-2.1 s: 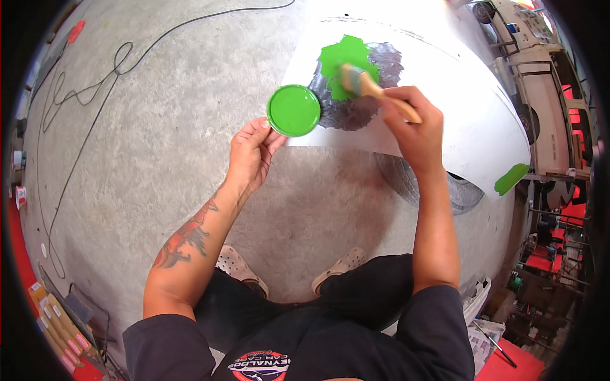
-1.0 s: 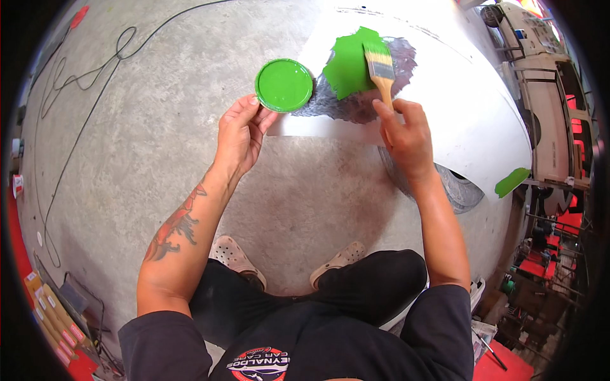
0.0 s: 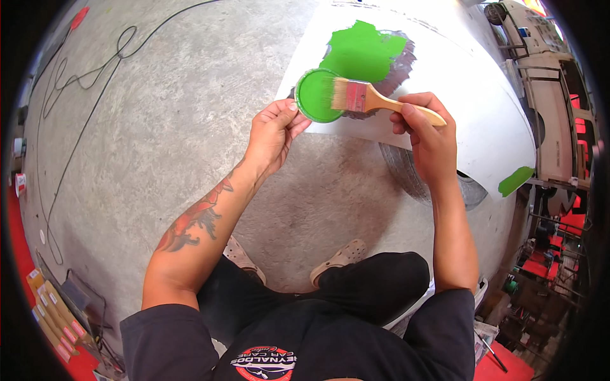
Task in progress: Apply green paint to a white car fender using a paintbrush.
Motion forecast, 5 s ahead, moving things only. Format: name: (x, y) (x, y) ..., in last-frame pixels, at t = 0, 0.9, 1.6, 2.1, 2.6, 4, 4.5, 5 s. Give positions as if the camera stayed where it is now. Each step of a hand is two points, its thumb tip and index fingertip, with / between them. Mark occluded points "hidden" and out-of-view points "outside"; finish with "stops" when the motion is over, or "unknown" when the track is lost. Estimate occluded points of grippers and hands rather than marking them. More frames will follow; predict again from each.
green paint can lid: (319, 95) (329, 99) (300, 95) (285, 81) (286, 80) hidden (301, 89) (306, 92)
wooden-handled paintbrush: (379, 101) (381, 106) (390, 91) (380, 116) (367, 103) (393, 67) (395, 90) (399, 106)
left hand: (293, 102)/(301, 104) (306, 104)/(313, 104) (269, 102)/(279, 102) (253, 92)/(265, 91) (253, 92)/(263, 88) unknown
right hand: (407, 107)/(401, 103) (396, 110)/(397, 110) (410, 111)/(407, 101) (393, 155)/(385, 146) (368, 138)/(365, 131) (386, 97)/(388, 99) (390, 119)/(390, 113) (402, 133)/(407, 127)

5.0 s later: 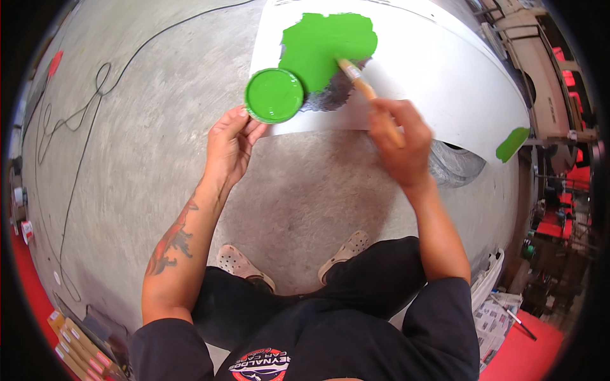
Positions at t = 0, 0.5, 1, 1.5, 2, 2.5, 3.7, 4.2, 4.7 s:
green paint can lid: (274, 95) (301, 103) (304, 111) (283, 114) (242, 105) (223, 95) (216, 84) (222, 84) (223, 84)
wooden-handled paintbrush: (365, 90) (340, 108) (352, 102) (361, 80) (349, 74) (336, 77) (294, 90) (294, 94) (292, 100)
left hand: (242, 109)/(251, 106) (275, 110)/(283, 111) (282, 116)/(289, 117) (257, 122)/(265, 121) (211, 119)/(225, 115) (196, 114)/(208, 107) (189, 106)/(200, 98) (193, 105)/(206, 97) (194, 104)/(205, 98)
right hand: (374, 117)/(378, 110) (349, 116)/(358, 110) (379, 91)/(373, 96) (380, 81)/(381, 81) (350, 68)/(357, 79) (341, 69)/(346, 76) (291, 93)/(304, 86) (296, 87)/(303, 88) (296, 91)/(301, 96)

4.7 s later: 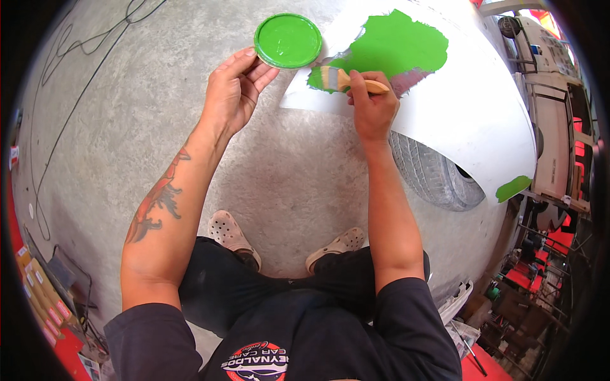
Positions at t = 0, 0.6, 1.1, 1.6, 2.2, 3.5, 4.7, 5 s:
green paint can lid: (288, 41) (305, 59) (336, 69) (321, 60) (308, 48) (293, 35) stops
wooden-handled paintbrush: (349, 82) (409, 69) (397, 70) (418, 81) (389, 87) (365, 80) (345, 82) (376, 70)
left hand: (249, 50)/(263, 48) (274, 64)/(286, 65) (307, 76)/(318, 78) (291, 66)/(302, 68) (274, 54)/(286, 54) (260, 47)/(272, 45) stops
right hand: (356, 75)/(358, 81) (429, 63)/(424, 74) (417, 57)/(409, 68) (427, 71)/(428, 78) (385, 85)/(395, 85) (358, 77)/(370, 77) (346, 74)/(351, 80) (382, 68)/(384, 72)

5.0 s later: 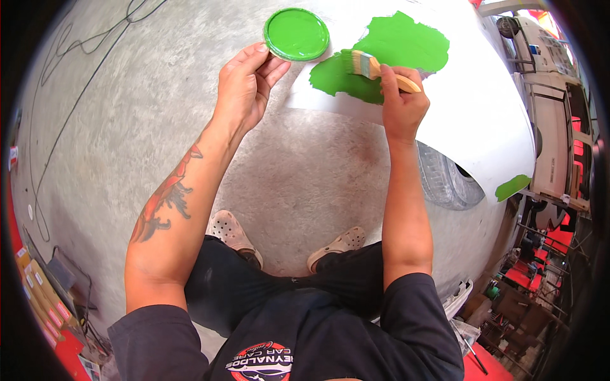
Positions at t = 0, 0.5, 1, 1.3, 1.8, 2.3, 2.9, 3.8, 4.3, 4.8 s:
green paint can lid: (296, 34) (300, 39) (301, 40) (300, 42) (305, 45) (310, 49) (343, 73) (356, 82) (352, 76) (343, 67)
wooden-handled paintbrush: (379, 70) (404, 52) (399, 50) (415, 45) (424, 45) (459, 62) (417, 88) (424, 106) (409, 106) (404, 110)
left hand: (263, 46)/(274, 44) (266, 48)/(277, 47) (267, 49)/(278, 48) (267, 51)/(277, 50) (271, 53)/(281, 51) (276, 55)/(285, 55) (310, 71)/(320, 74) (332, 79)/(337, 84) (320, 74)/(331, 78) (310, 67)/(318, 69)
right hand: (385, 69)/(387, 72) (413, 45)/(413, 54) (408, 42)/(408, 50) (426, 44)/(423, 52) (436, 42)/(435, 51) (475, 65)/(471, 74) (419, 99)/(428, 92) (443, 110)/(435, 111) (407, 126)/(412, 119) (401, 133)/(404, 122)

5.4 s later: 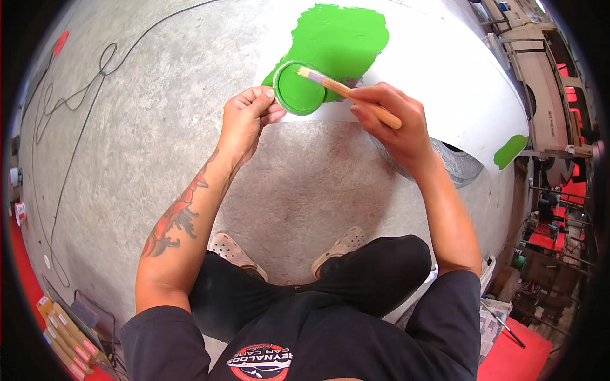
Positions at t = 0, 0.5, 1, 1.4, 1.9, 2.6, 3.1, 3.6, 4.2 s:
green paint can lid: (298, 89) (301, 92) (300, 93) (287, 80) (280, 78) (281, 75) (275, 74) stops
wooden-handled paintbrush: (343, 90) (350, 101) (379, 85) (364, 107) (361, 118) (373, 99) (376, 97) (394, 76) (410, 75)
left hand: (270, 91)/(277, 93) (278, 94)/(287, 97) (278, 97)/(284, 99) (258, 87)/(268, 90) (251, 85)/(260, 86) (251, 81)/(262, 82) (246, 82)/(258, 81) stops
right hand: (357, 104)/(357, 92) (357, 96)/(359, 102) (408, 84)/(395, 87) (374, 135)/(370, 122) (368, 143)/(367, 134) (384, 104)/(381, 100) (386, 104)/(383, 98) (408, 87)/(404, 81) (428, 86)/(424, 81)

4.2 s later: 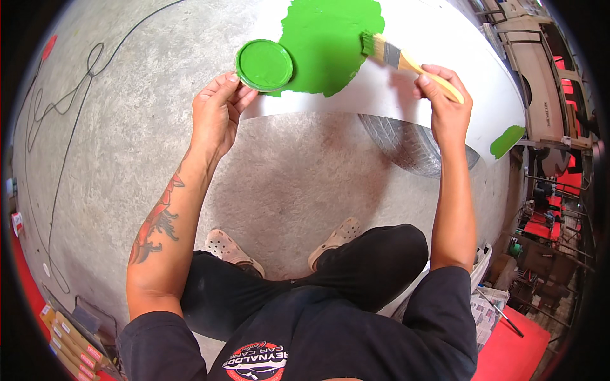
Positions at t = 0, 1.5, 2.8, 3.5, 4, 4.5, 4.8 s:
green paint can lid: (264, 66) (263, 66) (264, 62) (248, 56) (252, 62) (273, 71) (276, 77)
wooden-handled paintbrush: (407, 64) (410, 30) (356, 70) (347, 73) (357, 56) (322, 48) (313, 56)
left hand: (232, 74)/(244, 73) (232, 74)/(243, 74) (232, 72)/(245, 70) (216, 72)/(229, 68) (222, 76)/(233, 74) (244, 80)/(252, 81) (248, 82)/(257, 84)
right hand: (425, 75)/(421, 69) (426, 26)/(427, 33) (359, 65)/(362, 65) (351, 63)/(355, 64) (382, 37)/(377, 42) (336, 18)/(338, 32) (321, 31)/(327, 36)

